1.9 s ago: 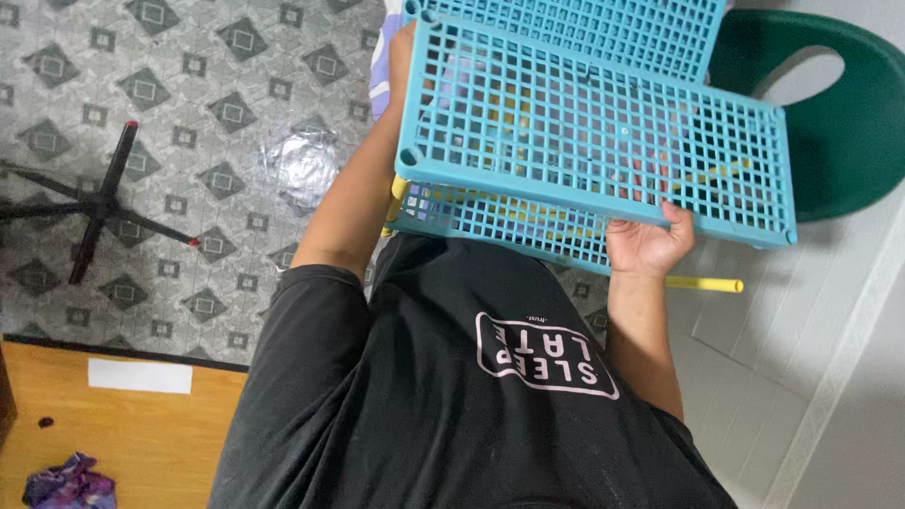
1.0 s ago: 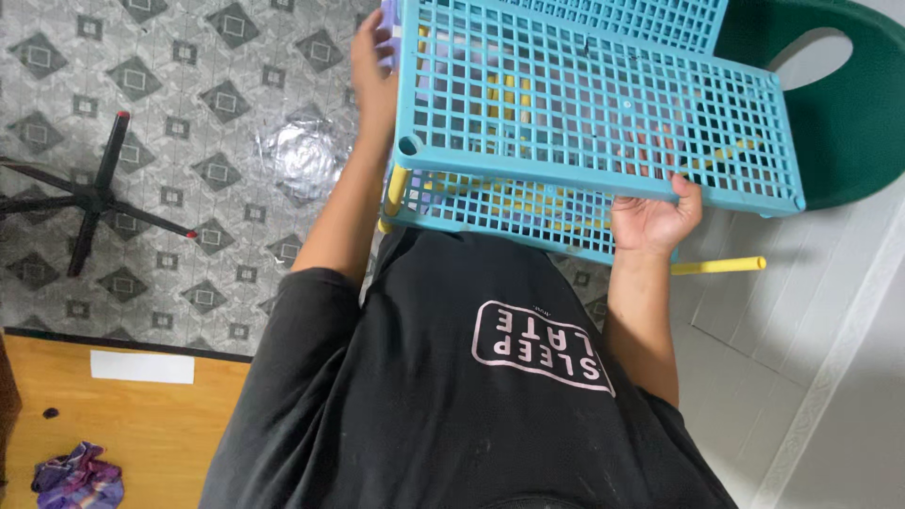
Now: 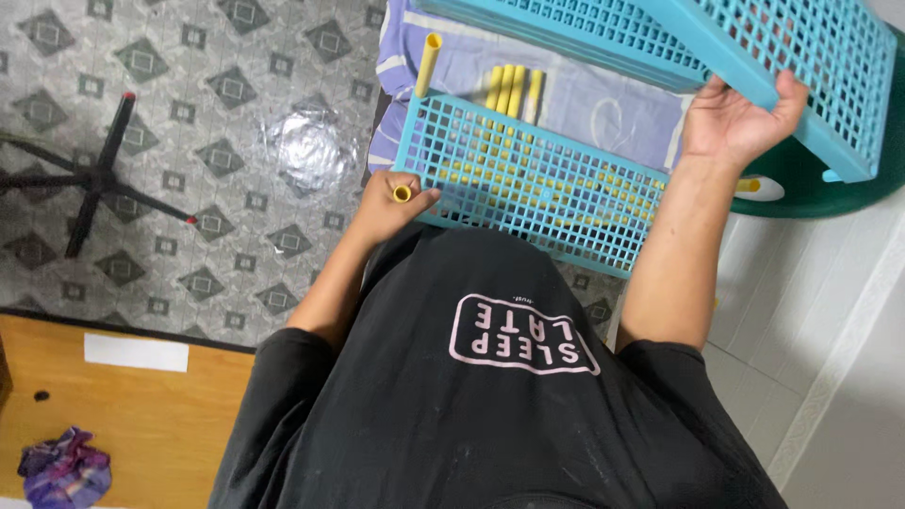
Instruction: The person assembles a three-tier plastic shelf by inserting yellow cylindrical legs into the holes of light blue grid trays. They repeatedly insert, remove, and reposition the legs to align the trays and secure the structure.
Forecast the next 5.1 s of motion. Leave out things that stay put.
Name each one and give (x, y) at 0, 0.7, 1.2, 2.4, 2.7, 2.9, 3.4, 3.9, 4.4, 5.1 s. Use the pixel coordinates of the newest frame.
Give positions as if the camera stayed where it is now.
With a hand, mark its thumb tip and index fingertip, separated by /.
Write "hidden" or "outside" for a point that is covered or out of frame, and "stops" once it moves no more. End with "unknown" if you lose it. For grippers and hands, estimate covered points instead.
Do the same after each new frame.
light blue grid tray: (771, 35) outside outside outside outside outside outside (677, 34) stops
light blue grid tray with yellow legs: (534, 184) (525, 199) (522, 187) (526, 188) (528, 185) (527, 185) (530, 184) (539, 182) (544, 169) (549, 133)
yellow cylindrical leg: (403, 194) (392, 224) (384, 215) (380, 213) (381, 215) (382, 214) (376, 212) (382, 209) (394, 149) (386, 132)
left hand: (436, 193)/(404, 209) (420, 209)/(391, 227) (413, 196)/(390, 218) (411, 192)/(387, 216) (411, 194)/(389, 216) (414, 193)/(391, 215) (415, 188)/(389, 210) (421, 185)/(399, 206) (439, 127)/(414, 153) (435, 114)/(418, 141)
right hand: (789, 74)/(775, 37) outside (636, 6)/outside (624, 10)/outside (622, 10)/(624, 3) (623, 14)/(608, 24) (645, 33)/(671, 39) (617, 53)/(668, 1) (566, 176)/(588, 144) (583, 206)/(593, 161)

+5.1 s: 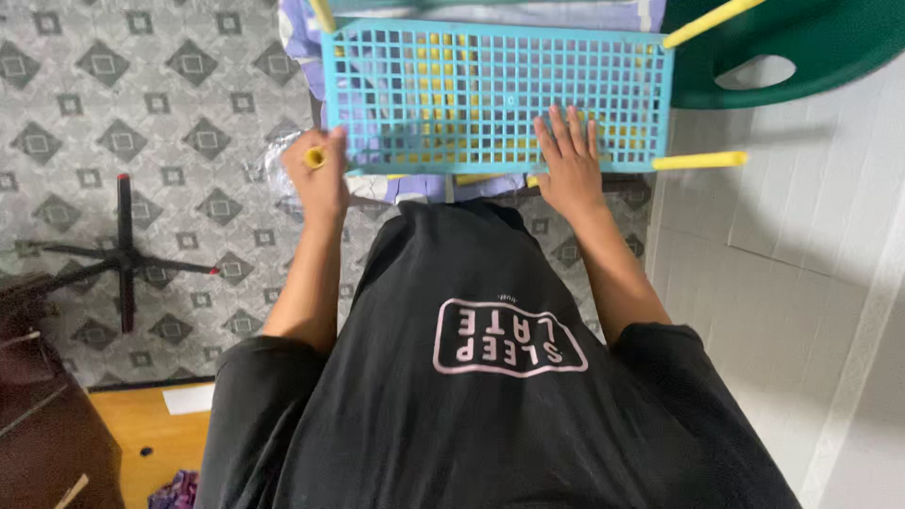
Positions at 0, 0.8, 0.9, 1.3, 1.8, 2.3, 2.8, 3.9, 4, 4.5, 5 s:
light blue grid tray with yellow legs: (498, 99) (480, 101) (477, 108) (460, 120) (470, 124) (534, 94) (524, 95) (532, 104) (538, 115) (550, 138) (528, 156)
yellow cylindrical leg: (315, 157) (336, 160) (340, 166) (344, 174) (353, 162) (361, 151) (347, 154) (374, 172) (384, 177) (408, 189) (409, 195)
left hand: (340, 131)/(333, 163) (369, 165)/(341, 138) (365, 170)/(347, 142) (375, 179)/(342, 146) (388, 212)/(395, 174) (387, 167)/(376, 147) (382, 140)/(372, 136) (391, 177)/(379, 161) (400, 179)/(391, 163) (404, 198)/(403, 176) (409, 202)/(409, 186)
right hand: (545, 169)/(538, 120) (330, 201)/(321, 153) (310, 190)/(318, 163) (332, 190)/(338, 172) (459, 200)/(441, 123) (480, 162)/(473, 94) (469, 164)/(467, 95) (808, 423)/(729, 423) (737, 470)/(687, 434) (277, 286)/(307, 275) (376, 218)/(410, 193)

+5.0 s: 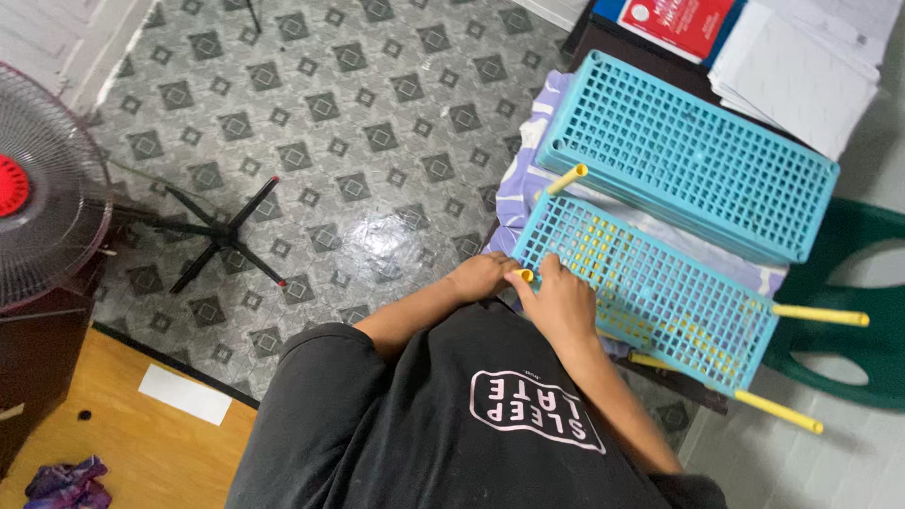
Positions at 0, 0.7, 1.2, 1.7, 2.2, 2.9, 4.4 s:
light blue grid tray with yellow legs: (643, 293) (627, 271) (627, 276) (632, 277) (637, 276) (636, 283) (646, 287)
yellow cylindrical leg: (526, 276) (501, 263) (497, 256) (497, 259) (502, 267) (503, 266) (512, 281)
left hand: (509, 282)/(516, 270) (503, 271)/(496, 257) (503, 267)/(491, 259) (504, 272)/(497, 260) (514, 280)/(503, 261) (514, 273)/(503, 257) (520, 286)/(521, 264)
right hand: (510, 278)/(543, 273) (499, 272)/(515, 260) (520, 295)/(520, 249) (534, 295)/(522, 262) (535, 300)/(523, 261) (528, 301)/(524, 262) (537, 308)/(529, 267)

